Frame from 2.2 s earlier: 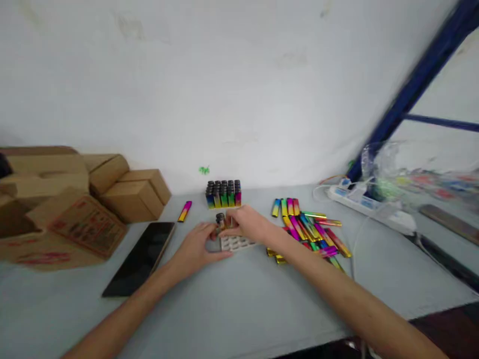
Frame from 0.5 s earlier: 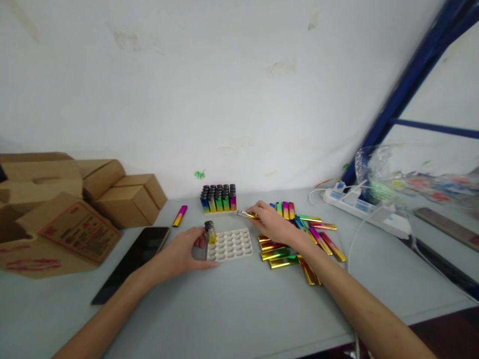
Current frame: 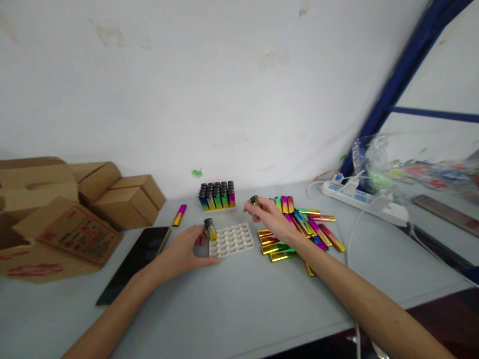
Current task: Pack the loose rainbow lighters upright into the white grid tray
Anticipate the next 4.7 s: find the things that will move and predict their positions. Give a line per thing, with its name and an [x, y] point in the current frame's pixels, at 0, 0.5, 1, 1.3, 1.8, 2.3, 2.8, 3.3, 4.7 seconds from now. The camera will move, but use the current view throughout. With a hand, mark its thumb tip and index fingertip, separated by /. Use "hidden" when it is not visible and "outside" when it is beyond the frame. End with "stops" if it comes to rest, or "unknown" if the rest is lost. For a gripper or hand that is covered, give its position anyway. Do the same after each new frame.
silver-gold lighter: [256, 203] [260, 203] [252, 202] [231, 232] [219, 240] [218, 234] [214, 235] stops
red-gold lighter: hidden hidden hidden hidden hidden hidden [267, 229] [261, 204] [265, 205]
left hand: [219, 259]/[203, 246] [218, 260]/[205, 245] [220, 261]/[204, 246] [225, 260]/[207, 247] [228, 261]/[212, 248] [227, 257]/[215, 246] [221, 257]/[211, 238] stops
right hand: [244, 205]/[247, 213] [249, 203]/[262, 215] [245, 205]/[248, 212] [225, 229]/[231, 237] [218, 242]/[219, 240] [216, 245]/[224, 236] [268, 236]/[266, 230] [253, 207]/[251, 203] [262, 194]/[266, 209]

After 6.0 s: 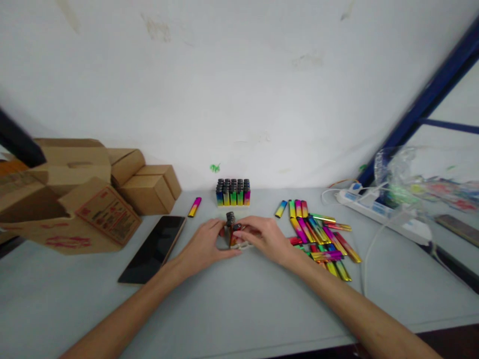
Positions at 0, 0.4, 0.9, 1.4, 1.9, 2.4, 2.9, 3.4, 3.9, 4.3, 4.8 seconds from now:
blue-gold lighter: [281, 208] [281, 208] [281, 208] [268, 211] [274, 205] [287, 201] [264, 217] [237, 236] stops
right hand: [234, 235]/[231, 230] [230, 237]/[228, 230] [276, 204]/[277, 204] [272, 219]/[263, 200] [267, 200]/[262, 200] [272, 194]/[281, 212] unknown

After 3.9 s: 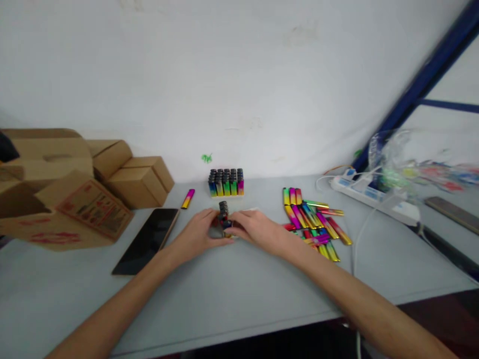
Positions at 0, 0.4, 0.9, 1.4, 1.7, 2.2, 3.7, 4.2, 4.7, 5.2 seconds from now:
magenta-gold lighter: hidden hidden hidden [282, 209] [272, 200] [263, 196] [271, 191] [255, 200] [241, 209] [235, 212]
left hand: [233, 240]/[221, 226] [232, 236]/[224, 223] [233, 235]/[223, 222] [235, 239]/[220, 226] [234, 235]/[224, 218] [234, 230]/[227, 203] [231, 232]/[226, 206] [232, 237]/[228, 206] [232, 242]/[229, 210] [232, 242]/[229, 210]
right hand: [226, 233]/[227, 227] [223, 233]/[226, 222] [229, 234]/[233, 226] [282, 215]/[286, 214] [271, 202]/[269, 200] [257, 198]/[255, 194] [259, 186]/[269, 202] unknown

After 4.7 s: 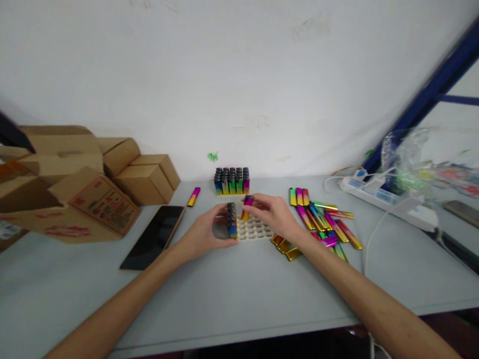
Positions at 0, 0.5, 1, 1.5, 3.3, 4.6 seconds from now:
red-gold lighter: [278, 240] [278, 240] [278, 240] [282, 233] [273, 192] [244, 212]
left hand: [237, 241]/[235, 209] [237, 241]/[235, 208] [235, 236]/[231, 208] [233, 232]/[228, 207] [234, 233]/[231, 202] [238, 238]/[236, 204]
right hand: [244, 208]/[246, 211] [240, 215]/[240, 214] [281, 201]/[276, 199] [274, 228]/[289, 221] [266, 194]/[266, 201] [249, 218]/[250, 206]

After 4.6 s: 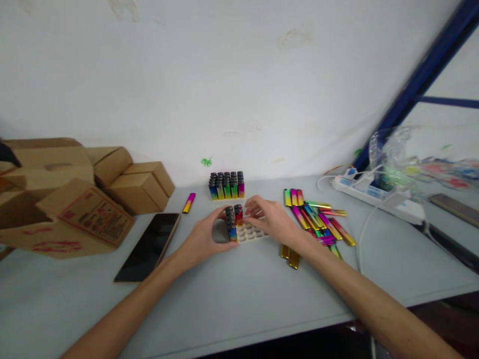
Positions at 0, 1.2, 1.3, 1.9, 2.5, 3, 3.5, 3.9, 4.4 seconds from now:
green-gold lighter: [285, 251] [279, 232] [279, 225] [290, 211] [287, 203] [282, 196] [294, 194] [276, 201] [245, 225]
right hand: [245, 222]/[245, 211] [285, 235]/[283, 227] [282, 229]/[281, 221] [282, 194]/[272, 198] [268, 199]/[276, 217] [273, 195]/[270, 205] [282, 193]/[292, 208] [267, 202]/[267, 205] [241, 225]/[249, 229]

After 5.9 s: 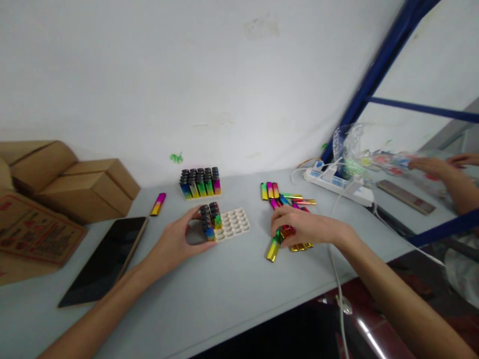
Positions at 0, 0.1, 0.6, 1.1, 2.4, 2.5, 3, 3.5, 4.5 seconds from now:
green-gold lighter: [275, 246] [267, 243] [247, 203] [258, 200] [241, 215] [236, 221] [219, 225] [217, 227] [218, 229]
right hand: [281, 248]/[274, 241] [274, 246]/[270, 239] [248, 198]/[244, 200] [253, 186]/[248, 201] [235, 211]/[230, 211] [230, 218]/[228, 214] [216, 225]/[215, 217] [215, 231]/[218, 225] [283, 234]/[279, 233]

